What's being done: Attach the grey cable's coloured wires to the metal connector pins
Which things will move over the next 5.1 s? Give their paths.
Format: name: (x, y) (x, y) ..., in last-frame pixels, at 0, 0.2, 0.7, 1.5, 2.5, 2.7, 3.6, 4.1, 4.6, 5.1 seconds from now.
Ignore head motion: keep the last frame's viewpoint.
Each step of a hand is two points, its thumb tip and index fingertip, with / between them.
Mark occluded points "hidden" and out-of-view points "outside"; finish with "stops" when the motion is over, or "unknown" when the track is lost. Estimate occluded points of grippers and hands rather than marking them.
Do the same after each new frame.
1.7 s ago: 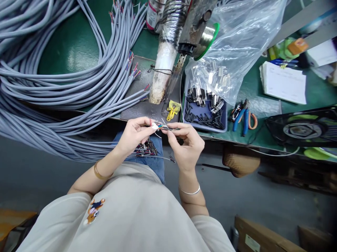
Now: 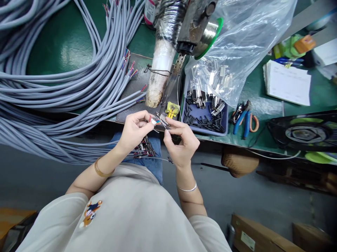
right hand: (166, 131)/(165, 134) (166, 130)/(165, 133) (165, 129)/(165, 131) (164, 127)/(163, 130) (165, 128)/(165, 132) (165, 127)/(165, 132) (163, 125)/(163, 128) (163, 128)/(164, 133) (163, 127)/(163, 130) (163, 124)/(163, 128)

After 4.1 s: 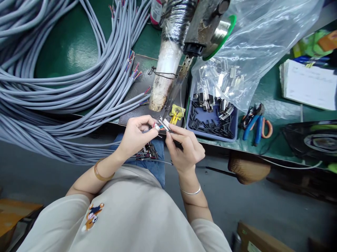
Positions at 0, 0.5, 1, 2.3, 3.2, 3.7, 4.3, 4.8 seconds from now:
left hand: (159, 130)/(155, 132) (159, 130)/(154, 133) (158, 127)/(155, 130) (158, 128)/(154, 130) (159, 126)/(154, 128) (160, 129)/(154, 130) (162, 124)/(153, 125) (162, 129)/(155, 128)

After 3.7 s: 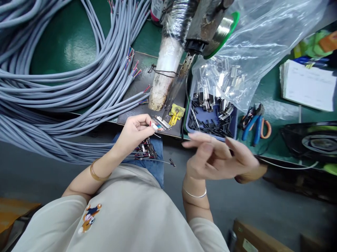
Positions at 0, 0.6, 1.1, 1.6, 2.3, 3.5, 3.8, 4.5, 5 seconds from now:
grey cable with coloured wires: (153, 126) (154, 121) (155, 125) (155, 125) (154, 122) (153, 121) (154, 120) (155, 140) (149, 136)
metal pin connector: (162, 124) (162, 119) (164, 122) (161, 121) (160, 120) (160, 117) (161, 116) (166, 134) (165, 135)
left hand: (159, 128)/(153, 130) (161, 124)/(152, 125) (161, 128)/(154, 127) (161, 128)/(153, 127) (162, 125)/(153, 125) (161, 126)/(153, 124) (161, 125)/(153, 123) (163, 143)/(159, 143) (155, 138)/(149, 133)
right hand: (165, 137)/(171, 137) (166, 129)/(165, 131) (168, 131)/(168, 135) (166, 129)/(165, 132) (162, 130)/(162, 134) (163, 126)/(162, 128) (162, 126)/(162, 127) (168, 132)/(170, 135) (160, 148)/(160, 154)

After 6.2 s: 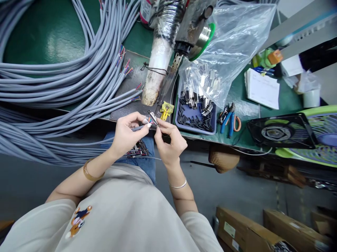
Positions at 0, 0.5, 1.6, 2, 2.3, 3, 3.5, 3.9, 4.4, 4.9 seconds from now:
left hand: (150, 126)/(146, 126) (151, 120)/(147, 121) (149, 121)/(147, 121) (150, 119)/(147, 120) (151, 124)/(150, 122) (149, 123)/(148, 125) (152, 126)/(150, 127) (150, 122)/(147, 124) (150, 119)/(147, 121) (152, 126)/(151, 125)
right hand: (158, 129)/(157, 132) (156, 122)/(156, 127) (156, 125)/(155, 127) (156, 122)/(156, 125) (158, 123)/(157, 125) (157, 124)/(157, 126) (163, 125)/(165, 126) (156, 123)/(157, 126) (156, 121)/(156, 123) (160, 125)/(160, 128)

